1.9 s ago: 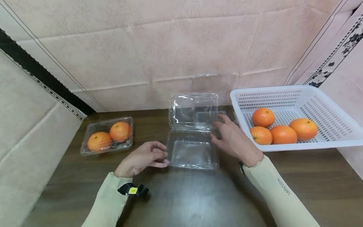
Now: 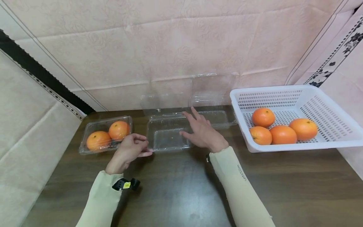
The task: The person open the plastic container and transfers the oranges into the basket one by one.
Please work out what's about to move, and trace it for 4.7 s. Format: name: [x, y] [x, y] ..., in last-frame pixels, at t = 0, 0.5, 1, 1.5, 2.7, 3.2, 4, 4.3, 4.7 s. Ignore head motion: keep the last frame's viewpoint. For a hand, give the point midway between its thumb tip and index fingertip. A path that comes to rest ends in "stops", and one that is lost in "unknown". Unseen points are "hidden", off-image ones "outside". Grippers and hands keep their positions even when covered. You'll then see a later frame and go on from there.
empty clear plastic clamshell container: [167, 122] [169, 114] [169, 110] [169, 106] stops
clear plastic clamshell container for oranges: [107, 135] [107, 135] [107, 135] [107, 135] [107, 135] [108, 134] [109, 136] [111, 141] [119, 151]
orange: [119, 131] [119, 131] [119, 131] [119, 131] [119, 131] [119, 131] [120, 132] [122, 138] [132, 144]
orange: [98, 141] [98, 141] [98, 141] [98, 141] [98, 141] [98, 141] [99, 142] [101, 148] [110, 157]
left hand: [146, 141] [148, 135] [147, 127] [148, 121] [126, 125] [83, 132] [86, 139] [91, 147] [100, 159]
right hand: [180, 123] [189, 124] [197, 127] [199, 129] [177, 119] [134, 135] [126, 140] [129, 145] [139, 154]

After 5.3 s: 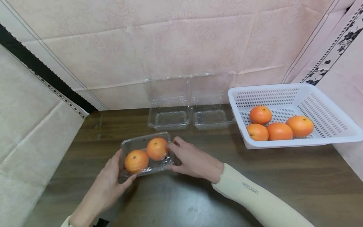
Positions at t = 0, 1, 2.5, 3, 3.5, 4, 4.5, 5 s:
clear plastic clamshell container for oranges: [146, 156] [194, 147] [202, 145] [203, 141] [204, 134] [204, 130] stops
orange: [158, 149] [204, 143] [211, 140] stops
orange: [137, 161] [185, 151] [192, 150] stops
left hand: [127, 162] [178, 152] [181, 149] [180, 153] [180, 153] [180, 155] stops
right hand: [165, 159] [215, 155] [221, 148] [223, 129] [225, 123] [219, 134] [213, 138] [210, 143]

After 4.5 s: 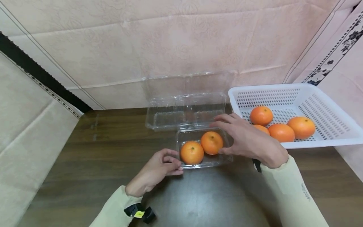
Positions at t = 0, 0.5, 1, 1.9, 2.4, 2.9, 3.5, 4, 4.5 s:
orange: [212, 143] [212, 144] [212, 147] [212, 150] [212, 151] [213, 152] [214, 151] [215, 150] [217, 149]
orange: [192, 153] [191, 154] [191, 158] [192, 161] stops
left hand: [179, 159] [177, 159] [177, 163] [178, 167] stops
right hand: [213, 141] [210, 145] [209, 148] [210, 153] [210, 154] [211, 155] [212, 154] stops

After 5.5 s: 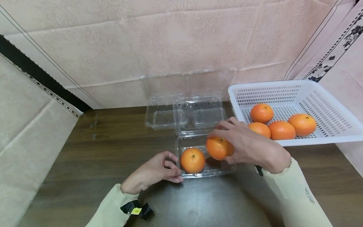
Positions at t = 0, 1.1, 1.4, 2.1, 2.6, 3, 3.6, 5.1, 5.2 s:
orange: [220, 146] [228, 141] [230, 139] [235, 135] [236, 134] [238, 133] [242, 131] [255, 126] [256, 126]
right hand: [216, 149] [225, 143] [227, 141] [231, 138] [233, 137] [235, 135] [239, 133] [251, 129] [252, 128]

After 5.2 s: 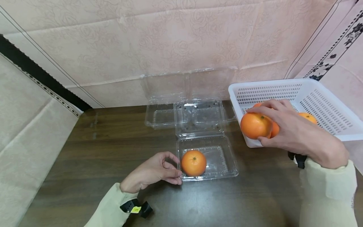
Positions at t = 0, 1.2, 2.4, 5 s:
orange: [256, 125] [263, 124] [264, 125] hidden

